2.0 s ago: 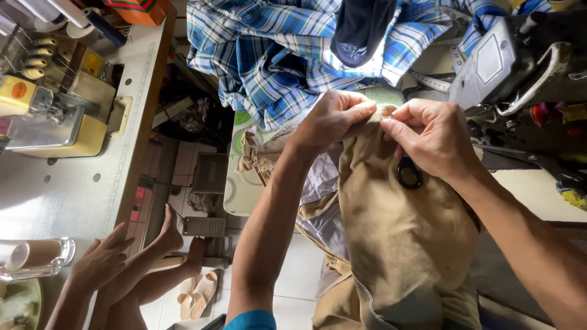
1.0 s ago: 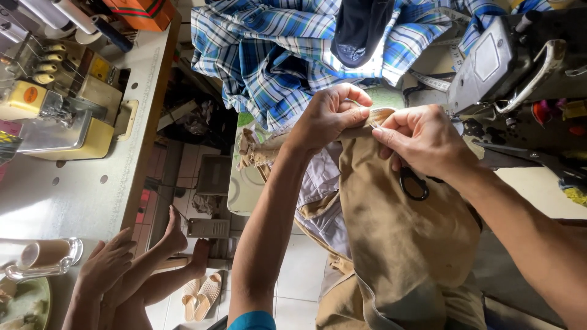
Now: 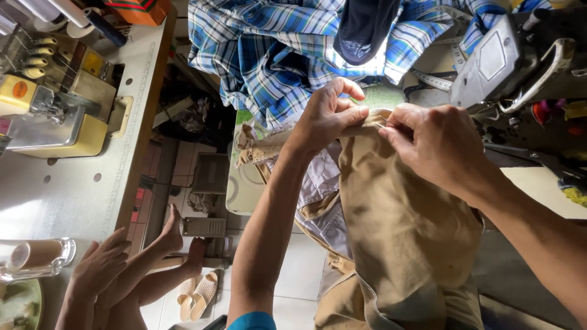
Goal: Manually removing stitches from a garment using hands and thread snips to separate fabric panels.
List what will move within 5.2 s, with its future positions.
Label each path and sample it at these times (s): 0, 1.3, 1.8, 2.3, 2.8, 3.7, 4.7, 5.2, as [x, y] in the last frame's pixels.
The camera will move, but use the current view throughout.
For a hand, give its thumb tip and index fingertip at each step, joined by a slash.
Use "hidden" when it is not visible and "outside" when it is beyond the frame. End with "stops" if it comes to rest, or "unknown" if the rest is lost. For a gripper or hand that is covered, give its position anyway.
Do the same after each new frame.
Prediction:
khaki trousers: [396, 225] [394, 224] [394, 220] [399, 221] [408, 236] [403, 226] [401, 205] [402, 205]
small black-handled scissors: hidden hidden [415, 165] hidden hidden [430, 171] [410, 142] [410, 142]
left hand: [369, 111]/[362, 101] [375, 116]/[365, 96] [365, 111]/[360, 96] [334, 127]/[362, 160] [369, 130]/[379, 128] [384, 108]/[380, 110] [381, 104]/[382, 102] [382, 103]/[383, 102]
right hand: [384, 132]/[392, 136] [377, 129]/[382, 136] [391, 107]/[389, 128] [387, 123]/[412, 143] [419, 133]/[422, 148] [408, 123]/[408, 135] [392, 106]/[390, 123] [391, 107]/[390, 125]

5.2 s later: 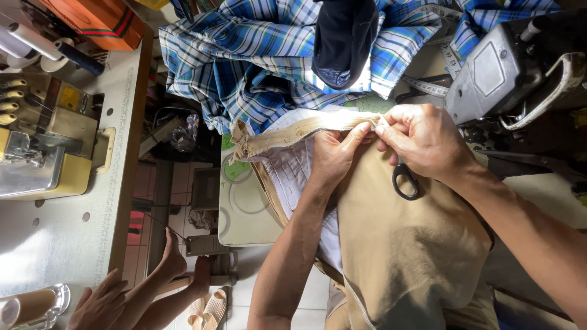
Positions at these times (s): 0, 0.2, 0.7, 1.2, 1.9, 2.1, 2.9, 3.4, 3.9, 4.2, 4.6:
khaki trousers: [399, 236] [398, 236] [397, 236] [395, 236] [391, 235] [395, 236] [401, 235] [403, 234] [399, 232] [397, 235] [399, 254]
large shears with yellow-wrapped handle: [545, 162] [545, 162] [545, 162] [545, 162] [545, 162] [545, 162] [545, 162] [517, 155] [519, 146] [495, 186] [432, 167]
left hand: [367, 124]/[369, 122] [368, 124]/[369, 123] [367, 126]/[368, 126] [371, 126]/[370, 124] [366, 121]/[369, 118] [368, 130]/[368, 122] [355, 117]/[368, 131] [360, 124]/[368, 131] [357, 128]/[360, 133] [355, 136]/[360, 137] [353, 154]/[358, 149]
right hand: [378, 130]/[378, 149] [377, 129]/[378, 149] [386, 115]/[383, 129] [377, 122]/[387, 130] [372, 120]/[376, 108] [374, 128]/[386, 130] [540, 139]/[562, 136] [492, 172]/[494, 149] [524, 138]/[518, 140] [463, 188]/[472, 181] [383, 168]/[401, 173]

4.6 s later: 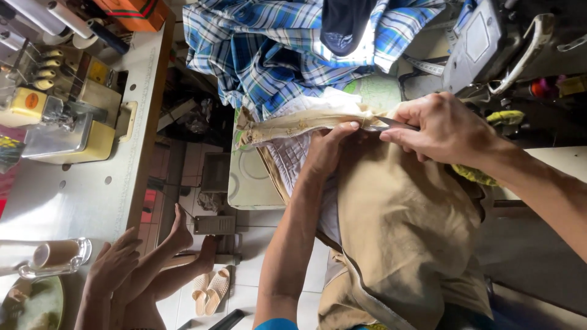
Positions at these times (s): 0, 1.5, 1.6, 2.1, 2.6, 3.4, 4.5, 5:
khaki trousers: [394, 218] [409, 206] [407, 209] [405, 206] [395, 215] stops
small black-handled scissors: hidden hidden hidden hidden [415, 161] hidden [364, 115] [384, 134]
large shears with yellow-wrapped handle: [427, 133] [536, 141] [518, 149] stops
left hand: [357, 126]/[362, 122] [352, 127]/[351, 109] [362, 112]/[362, 102] [362, 99]/[347, 115] [360, 106]/[357, 117] [366, 113]/[337, 129] [361, 114]/[363, 119] [362, 101]/[363, 108]
right hand: [384, 139]/[400, 144] [529, 110]/[520, 102] [521, 111]/[525, 109] [548, 115]/[546, 125] [382, 127]/[383, 133] [382, 125]/[382, 115] [378, 121]/[388, 134] [335, 144]/[339, 139]

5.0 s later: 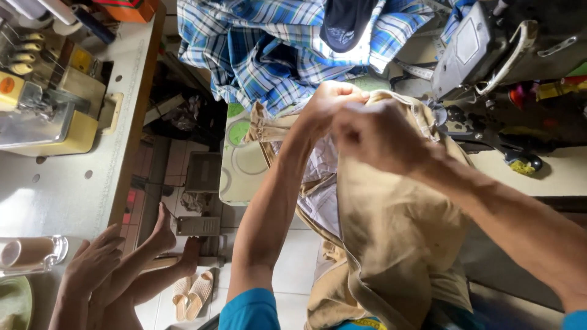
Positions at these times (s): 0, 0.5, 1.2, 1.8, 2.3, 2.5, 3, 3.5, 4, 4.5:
small black-handled scissors: [386, 130] [408, 151] [390, 151] [400, 149] [432, 144] [418, 144] [390, 143] [398, 138] [406, 133] hidden
left hand: [365, 98]/[365, 105] [361, 102]/[357, 95] [357, 100]/[354, 91] [360, 103]/[356, 92] [367, 99]/[364, 85] [321, 103]/[334, 132] [355, 110]/[359, 108] [370, 113]/[374, 118] [372, 106]/[369, 111] [373, 108]/[370, 112]
right hand: [339, 137]/[343, 132] [378, 131]/[383, 138] [366, 133]/[370, 147] [374, 122]/[377, 135] [383, 109]/[380, 92] [386, 114]/[389, 113] [403, 129]/[405, 137] [409, 111]/[417, 113] [388, 103]/[397, 115] [387, 106]/[392, 118]

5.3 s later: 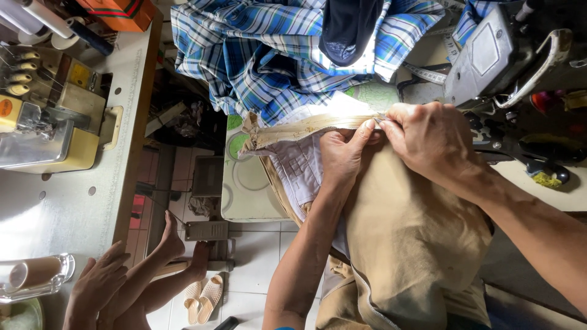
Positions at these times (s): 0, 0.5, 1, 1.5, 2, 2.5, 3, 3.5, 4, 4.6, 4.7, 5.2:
khaki trousers: [398, 227] [398, 229] [400, 229] [399, 230] [399, 229] [398, 229] [400, 231] [403, 232] [402, 230] [408, 215] stops
small black-handled scissors: hidden [406, 144] [394, 129] [383, 115] [384, 121] [417, 156] [383, 125] [430, 152] [421, 154] [397, 146] [397, 142] [348, 123]
left hand: [372, 123]/[371, 126] [373, 125]/[370, 129] [372, 125]/[377, 131] [373, 128]/[371, 130] [373, 126]/[371, 128] [373, 127]/[373, 138] [372, 130]/[375, 136] [375, 132]/[375, 138] [339, 121]/[336, 116] [362, 98]/[362, 99] [362, 102]/[369, 106] [340, 131]/[343, 132]
right hand: [387, 121]/[393, 132] [385, 107]/[387, 115] [386, 124]/[396, 127] [386, 118]/[388, 128] [391, 123]/[395, 132] [389, 113]/[383, 127] [382, 127]/[392, 122] [373, 122]/[374, 125] [396, 122]/[395, 130] [375, 116]/[370, 125] [373, 108]/[371, 115] [333, 129]/[333, 119]

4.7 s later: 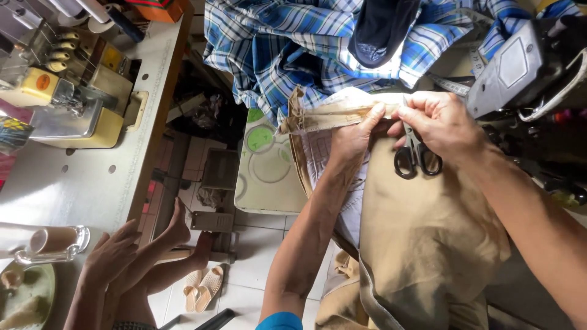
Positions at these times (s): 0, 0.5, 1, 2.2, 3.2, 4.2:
small black-handled scissors: [413, 147] [366, 124] [354, 130] [417, 166] [398, 109] [392, 106]
left hand: [382, 105]/[388, 110] [357, 133]/[360, 134] [359, 135]/[363, 138] [364, 122]/[364, 121] [380, 105]/[376, 106] [381, 103]/[378, 104]
right hand: [393, 111]/[389, 119] [350, 129]/[352, 119] [340, 132]/[337, 125] [392, 114]/[394, 141] [401, 111]/[402, 124] [395, 104]/[395, 121]

